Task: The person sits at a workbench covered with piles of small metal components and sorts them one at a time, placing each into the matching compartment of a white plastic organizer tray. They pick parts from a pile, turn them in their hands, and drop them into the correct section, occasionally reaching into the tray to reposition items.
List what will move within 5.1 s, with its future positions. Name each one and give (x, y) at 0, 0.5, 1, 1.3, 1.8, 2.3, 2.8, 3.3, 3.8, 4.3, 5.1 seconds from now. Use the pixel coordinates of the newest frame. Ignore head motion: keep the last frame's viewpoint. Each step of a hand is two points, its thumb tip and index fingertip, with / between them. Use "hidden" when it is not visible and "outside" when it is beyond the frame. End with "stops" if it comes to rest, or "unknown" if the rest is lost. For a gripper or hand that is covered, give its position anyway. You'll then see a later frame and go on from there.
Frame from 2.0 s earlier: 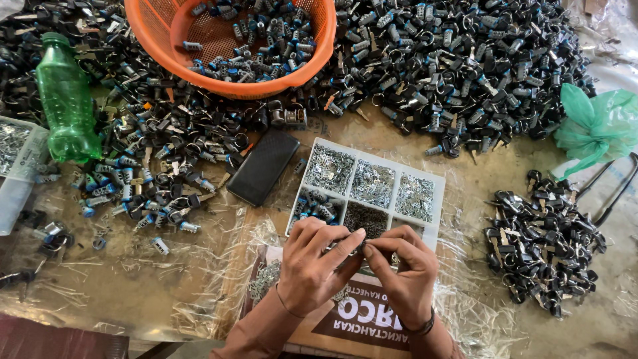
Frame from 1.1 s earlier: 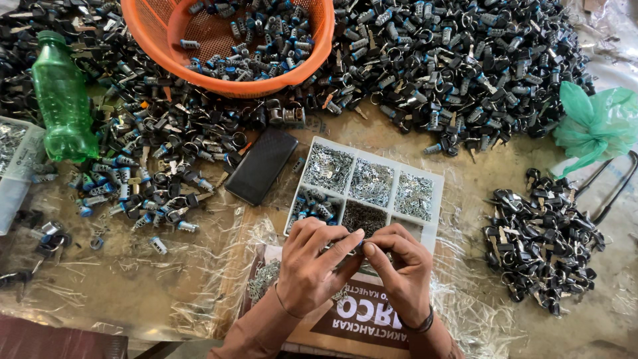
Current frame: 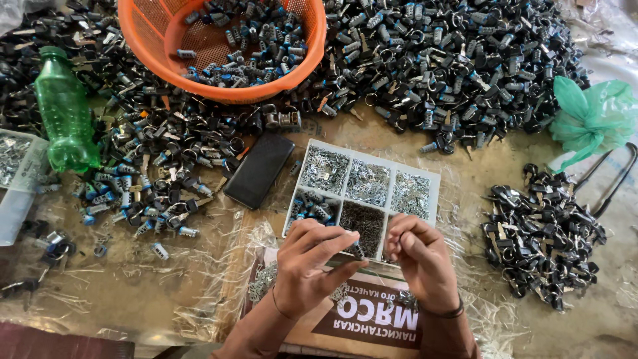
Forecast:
grey lock cylinder with blue cap: (356, 249) (341, 268) (358, 272) (365, 267) (390, 333) outside outside outside outside outside outside
black-headed keys on a ring: hidden hidden (496, 204) (454, 291) (457, 310) (468, 301) (475, 311) stops
left hand: (364, 261)/(354, 233) (345, 281)/(338, 249) (363, 285)/(357, 256) (370, 280)/(362, 251) (395, 344)/(385, 317) outside outside outside outside outside outside
right hand: (403, 239)/(395, 233) (426, 260)/(431, 237) (526, 209)/(532, 205) (509, 295)/(503, 287) (491, 329)/(494, 315) (517, 336)/(529, 327) (517, 349)/(540, 340) outside outside outside outside

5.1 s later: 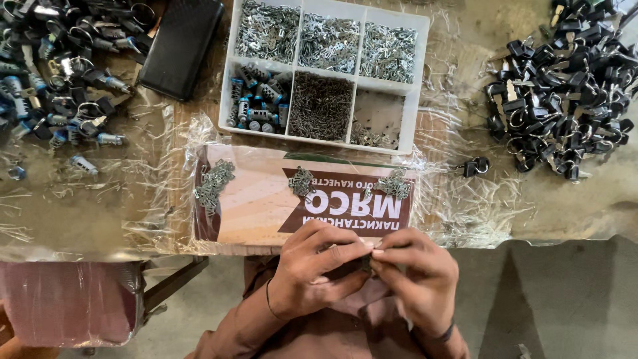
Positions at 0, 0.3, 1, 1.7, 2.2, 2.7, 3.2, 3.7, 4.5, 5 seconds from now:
grey lock cylinder with blue cap: (367, 262) (334, 278) (121, 272) (263, 277) (282, 264) (250, 249) (243, 238) (271, 260) (246, 237) (274, 257)
left hand: (364, 271)/(365, 247) (329, 290)/(330, 262) (141, 278)/(97, 260) (269, 294)/(258, 257) (284, 279)/(276, 247) (258, 264)/(239, 234) (250, 253)/(235, 223) (276, 273)/(264, 241) (253, 252)/(234, 220) (281, 269)/(268, 240)
right hand: (376, 266)/(380, 254) (351, 267)/(354, 254) (211, 264)/(213, 231) (318, 261)/(315, 252) (303, 267)/(303, 259) (283, 240)/(287, 222) (291, 257)/(287, 245) (287, 259)/(286, 252) (275, 236)/(282, 190) (311, 260)/(311, 251)

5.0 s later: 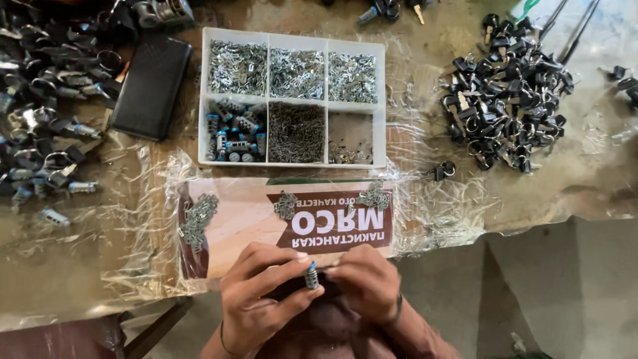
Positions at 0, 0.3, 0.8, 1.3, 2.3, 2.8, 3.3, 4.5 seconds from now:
grey lock cylinder with blue cap: (311, 276) (331, 289) (324, 289) (213, 298) (227, 281) (288, 298) (308, 303) (329, 287)
left hand: (317, 288)/(305, 260) (334, 302)/(324, 273) (326, 299)/(319, 275) (228, 309)/(195, 286) (241, 293)/(213, 266) (299, 312)/(280, 284) (314, 316)/(301, 287) (336, 301)/(326, 270)
right hand: (336, 275)/(336, 266) (350, 291)/(357, 287) (342, 287)/(348, 283) (244, 274)/(238, 243) (279, 275)/(271, 271) (323, 293)/(322, 274) (324, 303)/(329, 298) (356, 260)/(395, 218)

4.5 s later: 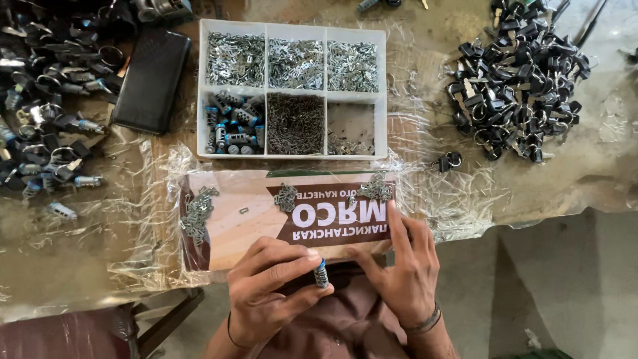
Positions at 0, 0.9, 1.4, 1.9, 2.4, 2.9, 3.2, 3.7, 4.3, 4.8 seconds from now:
grey lock cylinder with blue cap: (320, 274) (346, 263) (352, 265) (367, 266) (363, 258) (372, 249) (371, 260) (339, 271) (302, 254) (318, 267)
black-headed keys on a ring: (449, 162) (449, 162) (449, 162) (449, 162) (450, 164) (400, 256) (393, 258) (371, 265) (406, 251) (371, 257)
left hand: (328, 289)/(316, 256) (351, 278)/(341, 249) (354, 279)/(347, 248) (365, 280)/(371, 249) (363, 269)/(366, 248) (375, 256)/(374, 234) (370, 267)/(370, 250) (337, 279)/(338, 265) (292, 264)/(296, 253) (314, 270)/(313, 257)
right hand: (352, 248)/(393, 204) (387, 229)/(395, 217) (362, 268)/(368, 261) (373, 270)/(374, 257) (467, 174)/(470, 158) (414, 259)/(418, 242) (401, 263)/(400, 247) (369, 278)/(370, 264) (402, 263)/(407, 246) (367, 275)/(373, 262)

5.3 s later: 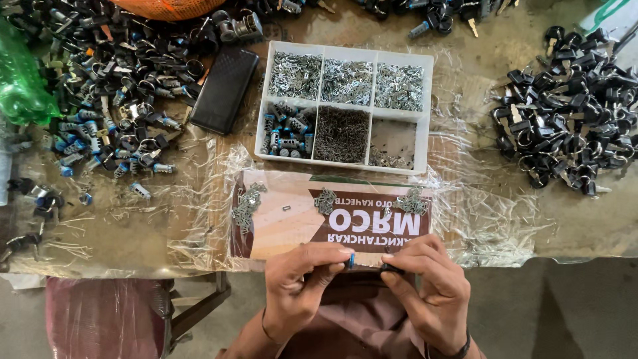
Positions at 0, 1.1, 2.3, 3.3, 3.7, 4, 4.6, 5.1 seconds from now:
grey lock cylinder with blue cap: (346, 260) (355, 271) (393, 200) hidden hidden hidden hidden hidden
black-headed keys on a ring: (392, 267) (381, 273) (417, 199) hidden hidden hidden hidden hidden
grey lock cylinder with blue cap: hidden hidden hidden hidden hidden hidden (342, 154) (266, 69)
left hand: (340, 263)/(343, 255) (347, 270)/(349, 264) (285, 244)/(249, 219) (259, 196)/(218, 169) (279, 193)/(248, 153) (278, 114)/(288, 103) (336, 172)/(324, 140) (275, 94)/(261, 45)
right hand: (381, 274)/(386, 258) (376, 281)/(377, 264) (419, 221)/(425, 188) (369, 264)/(384, 244) (361, 242)/(381, 221) (352, 230)/(368, 208) (347, 171)/(345, 154) (333, 79)/(339, 55)

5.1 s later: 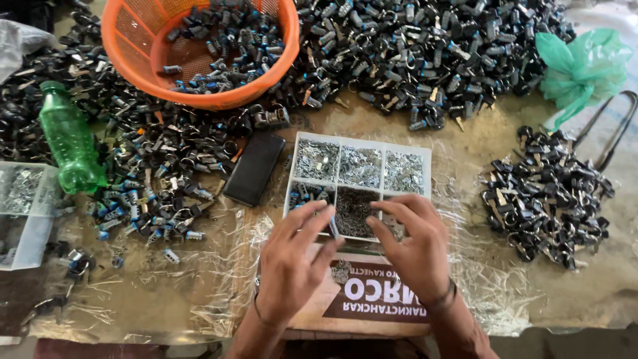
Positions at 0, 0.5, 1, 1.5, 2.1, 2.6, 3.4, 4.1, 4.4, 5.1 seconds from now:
grey lock cylinder with blue cap: (332, 225) (335, 182) (335, 173) (334, 176) (332, 172) (335, 175) (331, 172) (337, 179) (335, 176) (330, 181)
left hand: (337, 242)/(331, 211) (338, 196)/(332, 167) (341, 186)/(333, 157) (340, 190)/(337, 159) (333, 187)/(331, 155) (335, 186)/(334, 157) (337, 186)/(328, 156) (335, 187)/(337, 162) (335, 188)/(333, 160) (334, 191)/(326, 162)
right hand: (376, 224)/(381, 207) (358, 184)/(360, 174) (349, 184)/(348, 181) (347, 186)/(348, 181) (356, 166)/(359, 160) (347, 186)/(348, 180) (352, 174)/(351, 167) (348, 195)/(349, 186) (347, 171)/(350, 157) (349, 181)/(349, 174)

